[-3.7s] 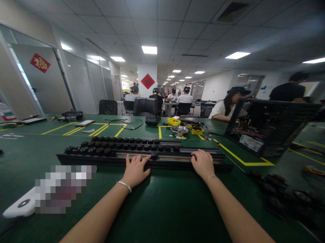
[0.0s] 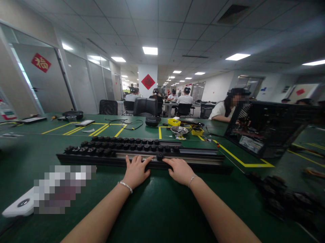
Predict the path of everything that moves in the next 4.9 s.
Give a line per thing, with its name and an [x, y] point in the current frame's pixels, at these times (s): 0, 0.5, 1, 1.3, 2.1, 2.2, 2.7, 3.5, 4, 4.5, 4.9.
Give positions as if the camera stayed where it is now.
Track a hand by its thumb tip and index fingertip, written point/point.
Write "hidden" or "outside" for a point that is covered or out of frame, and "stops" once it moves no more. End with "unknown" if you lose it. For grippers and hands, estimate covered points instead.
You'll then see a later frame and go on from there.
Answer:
small black plastic fan-like wheel: [160, 156] [162, 156] [163, 156] [165, 156] [166, 155] [166, 155] [167, 156] [169, 154] stops
left hand: [148, 170]/[152, 157] [149, 170]/[152, 157] [147, 171]/[151, 156] [147, 171]/[151, 156] [147, 170]/[151, 155] [147, 169]/[151, 155] [149, 170]/[149, 156] [158, 175]/[160, 157] [158, 173]/[160, 157] [157, 172]/[160, 157] [157, 171]/[160, 158]
right hand: [170, 170]/[163, 160] [171, 169]/[164, 160] [172, 169]/[165, 161] [174, 167]/[167, 161] [174, 164]/[169, 161] [174, 164]/[169, 160] [174, 165]/[169, 161] [174, 165]/[171, 159] stops

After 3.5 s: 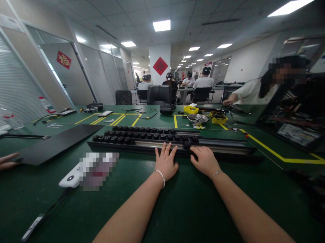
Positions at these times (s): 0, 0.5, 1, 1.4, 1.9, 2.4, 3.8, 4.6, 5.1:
small black plastic fan-like wheel: [187, 144] [188, 144] [187, 145] [187, 145] [189, 144] [192, 145] [193, 144] stops
right hand: [192, 156]/[189, 149] [192, 156]/[190, 150] [193, 156]/[190, 150] [194, 156]/[191, 150] [194, 155]/[191, 151] [196, 155]/[194, 151] [198, 155]/[195, 151] [199, 155]/[195, 150] [201, 155]/[198, 151]

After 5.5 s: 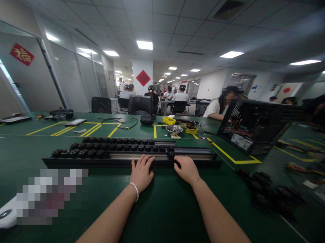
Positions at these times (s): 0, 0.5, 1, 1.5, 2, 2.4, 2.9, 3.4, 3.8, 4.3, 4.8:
small black plastic fan-like wheel: [171, 155] [172, 155] [173, 154] [174, 155] [175, 155] [177, 155] [177, 155] [178, 155] [179, 155] [180, 156] [182, 156]
right hand: [176, 164]/[174, 160] [176, 163]/[175, 160] [177, 163]/[176, 160] [178, 162]/[177, 160] [179, 162]/[178, 160] [181, 161]/[179, 161] [182, 160]/[180, 161] [183, 159]/[180, 161] [184, 159]/[182, 162] [186, 159]/[183, 161] [179, 156]/[181, 153]

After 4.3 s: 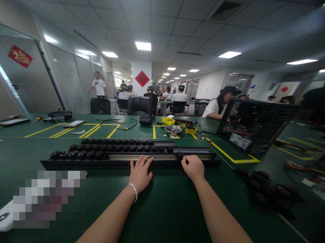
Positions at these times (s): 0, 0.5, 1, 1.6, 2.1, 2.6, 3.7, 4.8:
small black plastic fan-like wheel: [179, 156] [181, 156] [183, 156] [184, 156] [186, 156] [186, 156] [189, 155] [191, 155]
right hand: [185, 159]/[183, 161] [178, 156]/[180, 153] [181, 156]/[183, 153] [182, 156]/[185, 151] [184, 156]/[187, 150] [185, 156]/[188, 150] [188, 157]/[190, 150] [189, 157]/[191, 150]

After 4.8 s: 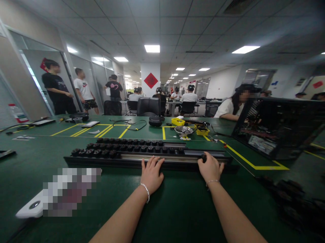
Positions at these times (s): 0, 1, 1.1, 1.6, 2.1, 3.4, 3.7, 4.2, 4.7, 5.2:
small black plastic fan-like wheel: [204, 158] [208, 158] [208, 158] [209, 158] [212, 159] [219, 159] [220, 159] stops
right hand: [202, 160]/[204, 153] [206, 160]/[208, 154] [207, 160]/[209, 154] [207, 160]/[209, 154] [211, 160]/[213, 154] [216, 159]/[219, 156] [216, 159]/[219, 156] [217, 159]/[221, 156] stops

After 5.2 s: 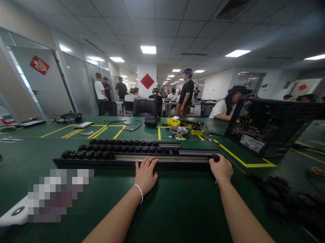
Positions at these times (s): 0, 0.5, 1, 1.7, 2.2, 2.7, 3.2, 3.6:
small black plastic fan-like wheel: [216, 158] [219, 159] [220, 159] [223, 160] [224, 159] [225, 159] [227, 160] [229, 160]
right hand: [212, 159]/[216, 155] [214, 158]/[218, 156] [215, 158]/[221, 155] [218, 159]/[222, 156] [219, 159]/[224, 157] [221, 159]/[225, 157] [222, 159]/[227, 157] [225, 159]/[229, 157]

